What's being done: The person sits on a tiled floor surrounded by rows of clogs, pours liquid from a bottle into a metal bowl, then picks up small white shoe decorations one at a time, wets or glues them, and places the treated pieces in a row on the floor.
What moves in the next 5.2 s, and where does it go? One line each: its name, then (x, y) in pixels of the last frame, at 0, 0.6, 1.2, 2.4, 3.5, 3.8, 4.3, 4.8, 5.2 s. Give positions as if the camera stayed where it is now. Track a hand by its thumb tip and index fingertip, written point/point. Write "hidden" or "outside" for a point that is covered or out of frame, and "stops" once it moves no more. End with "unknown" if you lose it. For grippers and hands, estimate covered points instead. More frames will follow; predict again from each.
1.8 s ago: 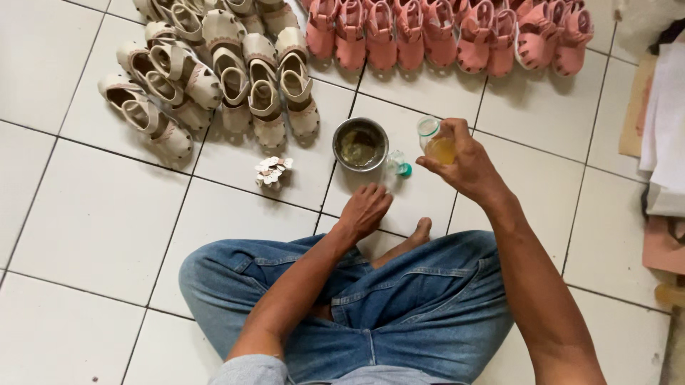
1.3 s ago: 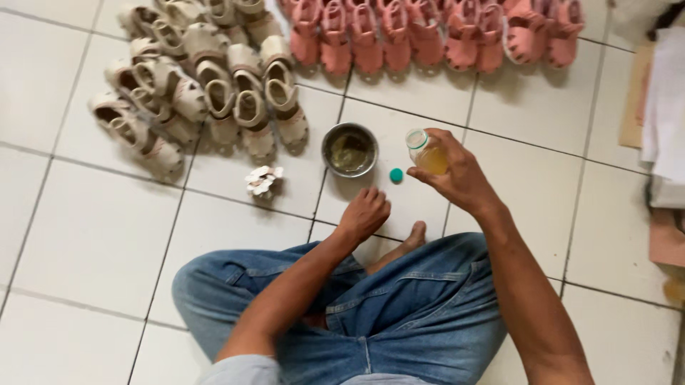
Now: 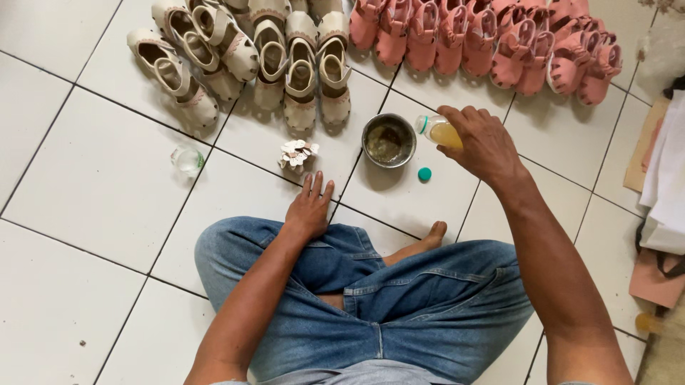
plastic bottle of yellow liquid: (446, 134) (446, 132) (448, 133) (448, 133) (443, 137) (433, 168) (454, 158) (405, 184) (400, 161)
left hand: (321, 211)/(332, 179) (323, 211)/(334, 178) (322, 210)/(334, 177) (321, 214)/(333, 180) (321, 215)/(334, 181) (321, 214)/(334, 181) (322, 213)/(334, 179) (324, 213)/(331, 179) (405, 188)/(388, 146)
right hand: (442, 150)/(442, 111) (443, 150)/(442, 112) (446, 150)/(443, 112) (445, 152)/(447, 110) (435, 157)/(449, 116) (421, 162)/(423, 146) (447, 147)/(445, 126) (393, 177)/(395, 165) (410, 165)/(412, 127)

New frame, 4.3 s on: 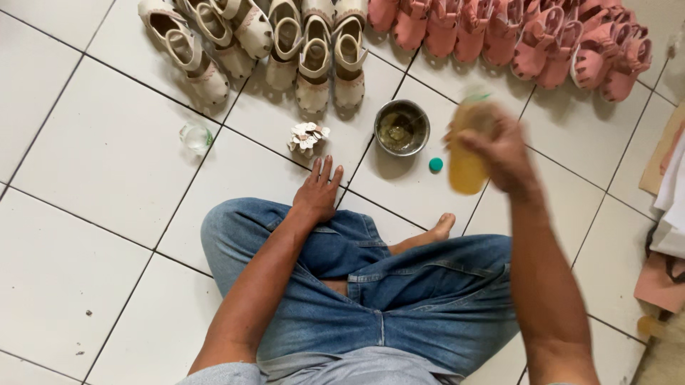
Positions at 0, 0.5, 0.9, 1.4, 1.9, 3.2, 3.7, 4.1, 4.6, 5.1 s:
plastic bottle of yellow liquid: (469, 148) (415, 172) (413, 148) (367, 172) (386, 186) (453, 231) (572, 324) (603, 359) (616, 366) hidden
green bottle cap: (436, 165) (436, 165) (436, 165) (424, 164) (427, 184) (472, 225) (595, 350) (630, 372) outside hidden
left hand: (328, 198)/(342, 164) (330, 199)/(339, 164) (416, 176)/(400, 132) (377, 193)/(366, 161) (382, 205)/(379, 170) (437, 246)/(447, 203) (435, 262)/(463, 222) (407, 253)/(435, 211) (452, 283)/(475, 241) (340, 201)/(340, 185)
right hand: (462, 136)/(461, 114) (402, 165)/(405, 153) (424, 154)/(427, 114) (413, 164)/(425, 150) (422, 197)/(418, 165) (422, 242)/(460, 200) (558, 309)/(571, 319) (594, 337)/(611, 361) (520, 308)/(539, 320) (553, 182)/(564, 170)

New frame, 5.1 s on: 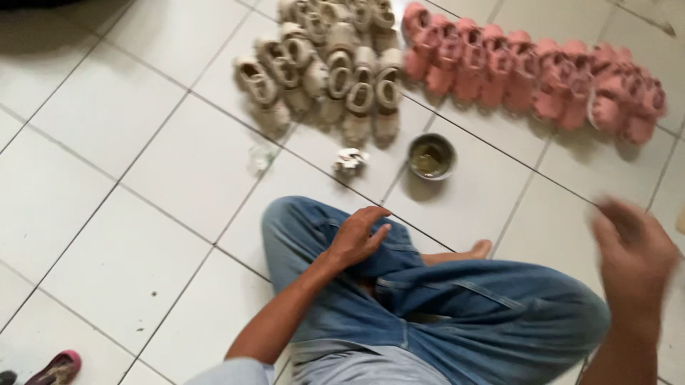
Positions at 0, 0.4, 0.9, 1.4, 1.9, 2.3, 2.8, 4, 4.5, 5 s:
small pink and white bow: hidden hidden hidden hidden (370, 183) (370, 176) (356, 169) stops
small pink and white bow: hidden hidden hidden hidden hidden (391, 181) (395, 188) (385, 206) (382, 205) (379, 180)
small pink and white bow: hidden hidden hidden hidden (377, 185) (395, 182) (397, 186) (388, 203) (425, 187) (404, 194)
left hand: (389, 230)/(388, 216) (353, 217)/(351, 206) (344, 167)/(345, 151) (347, 160)/(346, 157) (368, 179)/(368, 178) (360, 171)/(361, 173) (384, 186)/(392, 189) (383, 197)/(383, 204) (382, 202)/(378, 209) (400, 205)/(399, 189)
right hand: (598, 221)/(608, 211) (415, 201)/(417, 181) (453, 240)/(449, 229) (393, 210)/(390, 202) (381, 186)/(378, 178) (404, 183)/(402, 179) (408, 185)/(406, 177) (394, 208)/(393, 198) (435, 184)/(433, 183) (416, 189)/(411, 183)

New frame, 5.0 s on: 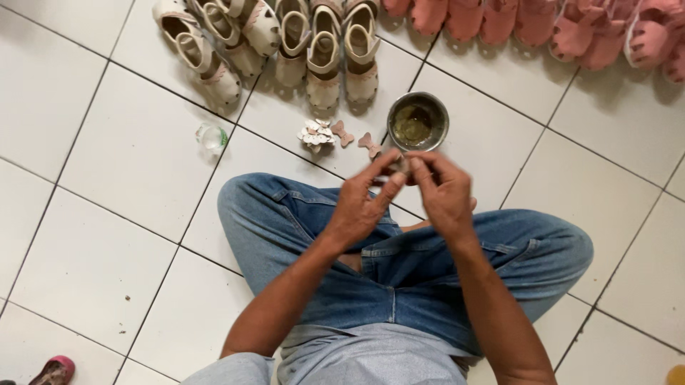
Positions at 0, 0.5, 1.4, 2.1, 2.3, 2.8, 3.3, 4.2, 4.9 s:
small pink and white bow: (399, 167) (382, 174) (342, 183) (350, 179) (357, 184) (365, 191) (363, 192) (341, 179) (355, 175)
left hand: (395, 182)/(394, 159) (375, 177)/(379, 173) (344, 186)/(350, 179) (340, 182)/(355, 180) (346, 187)/(360, 180) (357, 195)/(369, 190) (356, 192)/(369, 190) (326, 178)/(338, 175) (338, 176)/(350, 175)
right hand: (414, 161)/(408, 153) (393, 184)/(393, 158) (404, 157)/(418, 134) (411, 165)/(417, 160) (393, 199)/(382, 187) (383, 205)/(367, 193) (388, 208)/(372, 194) (406, 157)/(421, 142) (400, 185)/(396, 171)

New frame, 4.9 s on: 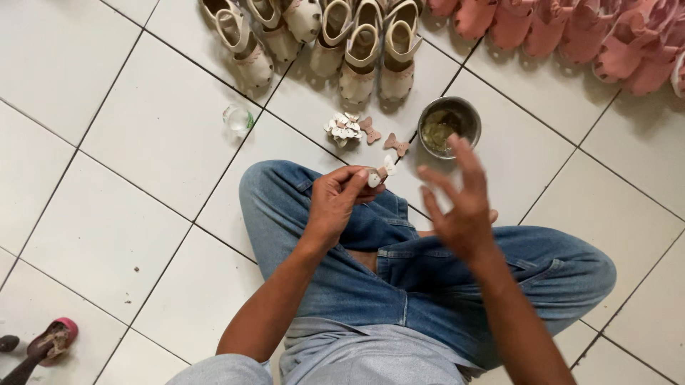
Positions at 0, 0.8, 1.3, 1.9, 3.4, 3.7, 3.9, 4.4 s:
small pink and white bow: (381, 172) (385, 177) (432, 197) (672, 346) outside hidden hidden hidden
left hand: (364, 172)/(375, 172) (371, 175)/(382, 170) (387, 196)/(398, 189) (379, 173)/(388, 172) (344, 163)/(350, 161) (377, 186)/(379, 184) (382, 183)/(386, 180) (372, 138)/(377, 133)
right hand: (425, 188)/(424, 173) (399, 204)/(384, 187) (432, 201)/(443, 165) (601, 311)/(625, 310) (617, 354)/(649, 353) (614, 348)/(663, 348) unknown

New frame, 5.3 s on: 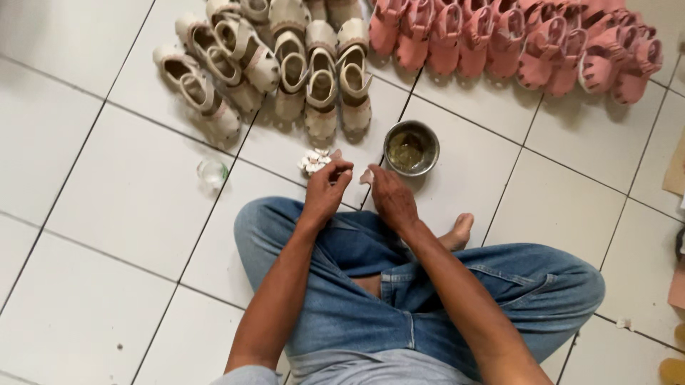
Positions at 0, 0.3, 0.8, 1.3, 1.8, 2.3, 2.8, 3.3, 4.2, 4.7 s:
small pink and white bow: (367, 176) (368, 181) (369, 189) (383, 193) (382, 187) (364, 185) (381, 192) (397, 202) (393, 198) (389, 197)
left hand: (350, 174)/(351, 168) (344, 172)/(346, 166) (357, 192)/(359, 174) (372, 190)/(372, 184) (376, 182)/(378, 186) (355, 188)/(357, 186) (365, 190)/(378, 188) (381, 199)/(394, 198) (378, 200)/(388, 198) (375, 199)/(386, 194)
right hand: (374, 184)/(370, 166) (366, 181)/(360, 160) (376, 194)/(379, 168) (388, 186)/(391, 171) (404, 180)/(412, 153) (390, 182)/(402, 168) (414, 207)/(410, 193) (407, 215)/(400, 201) (400, 221)/(388, 205) (396, 221)/(385, 204)

